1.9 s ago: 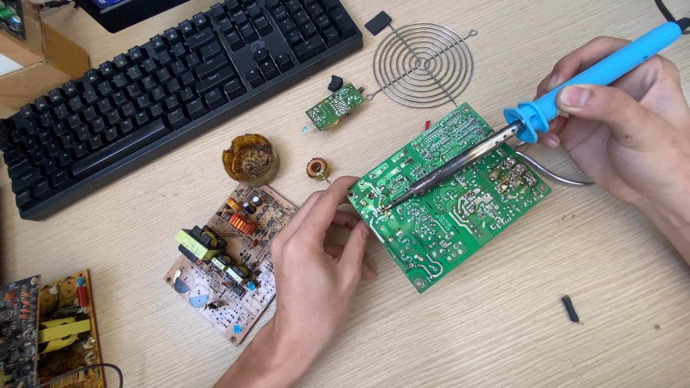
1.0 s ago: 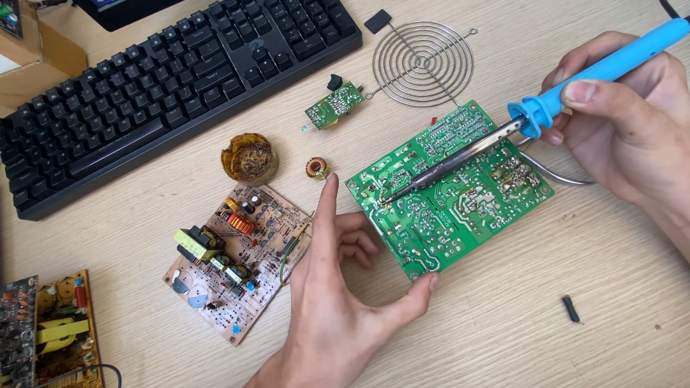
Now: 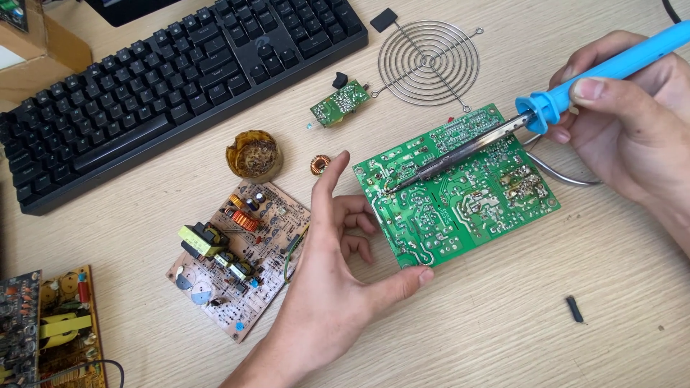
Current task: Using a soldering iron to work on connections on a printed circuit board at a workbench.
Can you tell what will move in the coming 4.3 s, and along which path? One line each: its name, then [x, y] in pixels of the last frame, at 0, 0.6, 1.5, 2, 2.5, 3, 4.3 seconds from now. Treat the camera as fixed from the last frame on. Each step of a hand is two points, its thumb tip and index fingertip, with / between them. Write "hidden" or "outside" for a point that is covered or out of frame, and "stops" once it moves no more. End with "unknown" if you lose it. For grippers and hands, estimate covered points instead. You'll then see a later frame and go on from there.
left hand: [428, 275]/[346, 156] [376, 225]/[364, 164] [368, 218]/[360, 170] [369, 223]/[360, 174] [373, 224]/[340, 154] [356, 215]/[360, 168] [362, 213]/[352, 171]
right hand: [575, 84]/[573, 79] [574, 86]/[570, 81] [572, 90]/[570, 79] [572, 92]/[568, 82] [570, 92]/[568, 83] [567, 94]/[564, 84] [566, 96]/[562, 85]

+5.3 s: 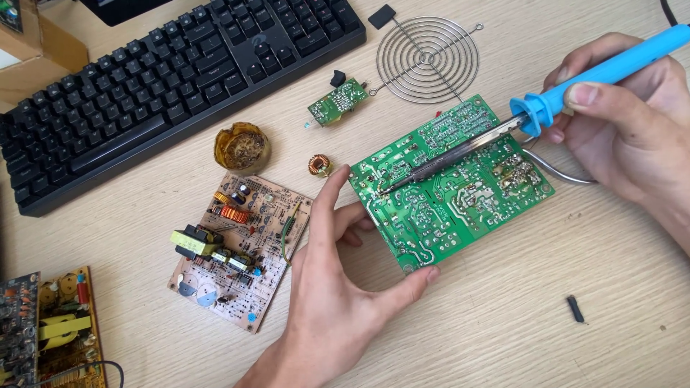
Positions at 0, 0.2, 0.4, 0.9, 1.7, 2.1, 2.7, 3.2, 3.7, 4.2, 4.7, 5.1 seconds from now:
blue-handled soldering iron: [541, 109] [542, 109] [541, 109] [539, 111] [536, 112] [534, 115] [541, 112] [537, 114] [538, 112] [545, 120] [546, 135] [545, 135]
large green circuit board: [451, 185] [451, 186] [451, 187] [447, 188] [445, 188] [444, 190] [443, 189] [443, 189] [447, 195] [463, 212] [464, 218] [462, 217]
left hand: [430, 274]/[343, 170] [431, 275]/[348, 173] [430, 275]/[346, 174] [370, 264]/[338, 169] [360, 219]/[355, 173] [358, 222]/[356, 183] [360, 222]/[356, 183] [361, 223]/[355, 183] [362, 225]/[357, 182] [383, 238]/[370, 210] [397, 258]/[364, 244] [396, 256]/[365, 241]
right hand: [570, 92]/[568, 81] [569, 92]/[568, 80] [570, 93]/[568, 81] [569, 93]/[566, 80] [565, 97]/[559, 87] [565, 100]/[559, 88] [574, 93]/[564, 85] [566, 99]/[555, 88] [569, 99]/[563, 77] [577, 102]/[563, 84] [581, 112]/[563, 94] [580, 114]/[561, 96]

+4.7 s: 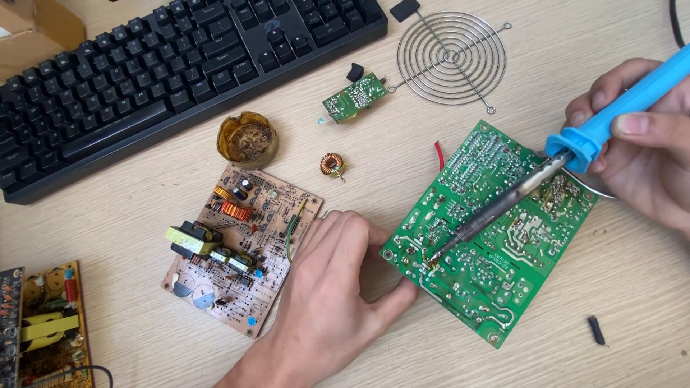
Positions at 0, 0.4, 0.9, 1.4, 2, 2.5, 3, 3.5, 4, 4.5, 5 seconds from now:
blue-handled soldering iron: [577, 145] [577, 146] [582, 136] [560, 130] [562, 130] [566, 128] [566, 127] [575, 125] [564, 131] stops
large green circuit board: [492, 232] [491, 231] [484, 226] [455, 204] [456, 206] [457, 205] [457, 206] [459, 207] [468, 215] stops
left hand: [415, 270]/[381, 254] [414, 268]/[382, 251] [397, 253]/[379, 224] [359, 230]/[356, 174] [361, 230]/[358, 173] [362, 231]/[358, 175] [362, 232]/[359, 177] [364, 233]/[362, 179] [371, 238]/[372, 180] stops
right hand: [621, 124]/[598, 103] [620, 125]/[597, 105] [630, 121]/[615, 94] [607, 128]/[600, 94] [609, 127]/[600, 94] [612, 124]/[602, 94] [614, 118]/[601, 92] [629, 116]/[616, 87] [611, 121]/[595, 95] stops

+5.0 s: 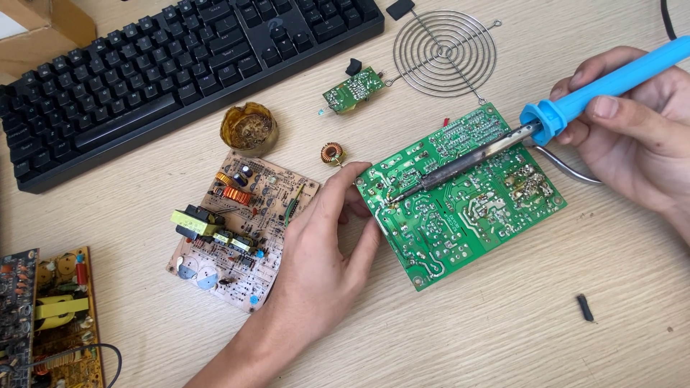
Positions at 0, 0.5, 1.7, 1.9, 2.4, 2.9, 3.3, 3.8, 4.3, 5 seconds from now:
blue-handled soldering iron: [550, 117] [550, 119] [548, 117] [556, 113] [565, 116] [568, 115] [568, 114] [561, 115] stops
left hand: [372, 221]/[370, 170] [372, 221]/[370, 169] [373, 222]/[370, 171] [372, 221]/[371, 170] [371, 220]/[369, 170] [372, 221]/[370, 170] [372, 220]/[370, 170] [371, 220]/[369, 170] [372, 221]/[371, 171] [397, 271]/[357, 160]
right hand: [594, 107]/[577, 84] [594, 109]/[576, 84] [592, 108]/[575, 83] [604, 98]/[588, 76] [614, 99]/[598, 77] [616, 97]/[600, 78] [617, 95]/[600, 77] [607, 99]/[589, 79] stops

